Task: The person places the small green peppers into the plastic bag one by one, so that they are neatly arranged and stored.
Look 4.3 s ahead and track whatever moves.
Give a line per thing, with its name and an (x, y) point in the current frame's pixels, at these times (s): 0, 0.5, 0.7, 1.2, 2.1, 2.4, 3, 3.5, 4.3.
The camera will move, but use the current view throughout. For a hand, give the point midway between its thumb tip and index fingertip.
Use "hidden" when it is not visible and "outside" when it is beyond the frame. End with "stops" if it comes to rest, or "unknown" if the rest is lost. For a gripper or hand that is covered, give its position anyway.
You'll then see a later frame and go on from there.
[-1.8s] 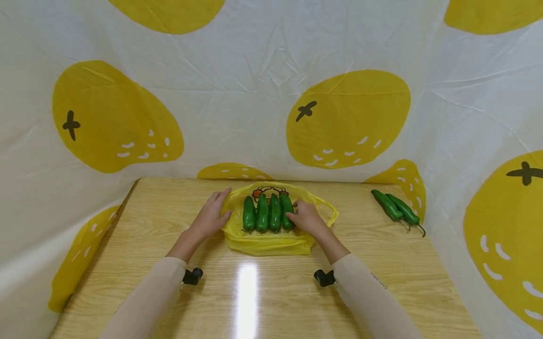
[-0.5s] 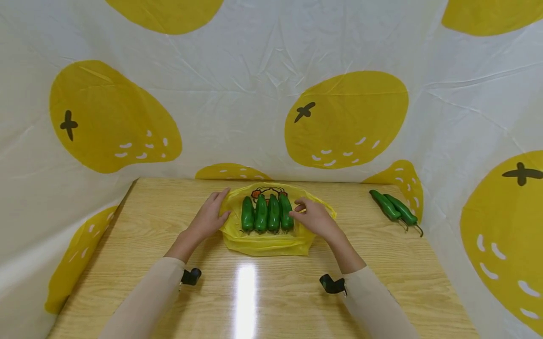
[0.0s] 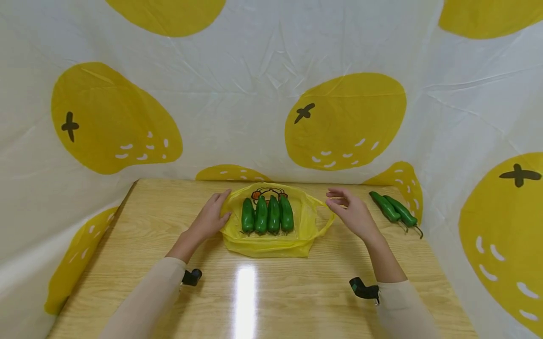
small green pepper: (385, 207) (385, 207) (385, 207) (381, 201) (379, 203) (377, 200) (366, 197) (342, 196) (288, 207)
right hand: (333, 196) (378, 188) (385, 188) (388, 198) (388, 204) (387, 201) (373, 195) (349, 193) (294, 205)

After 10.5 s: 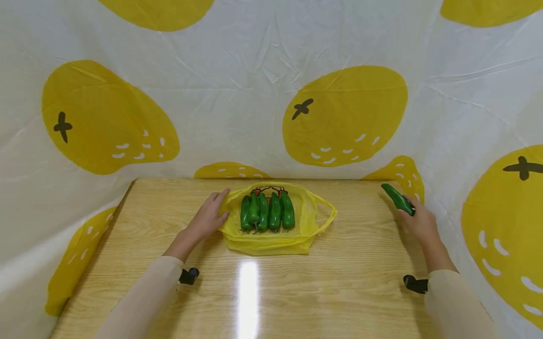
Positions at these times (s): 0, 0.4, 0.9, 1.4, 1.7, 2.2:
small green pepper: (399, 200) (390, 191) (355, 189) (313, 194) (291, 198) (278, 208)
right hand: (409, 202) (398, 194) (364, 192) (326, 197) (306, 200) (290, 209)

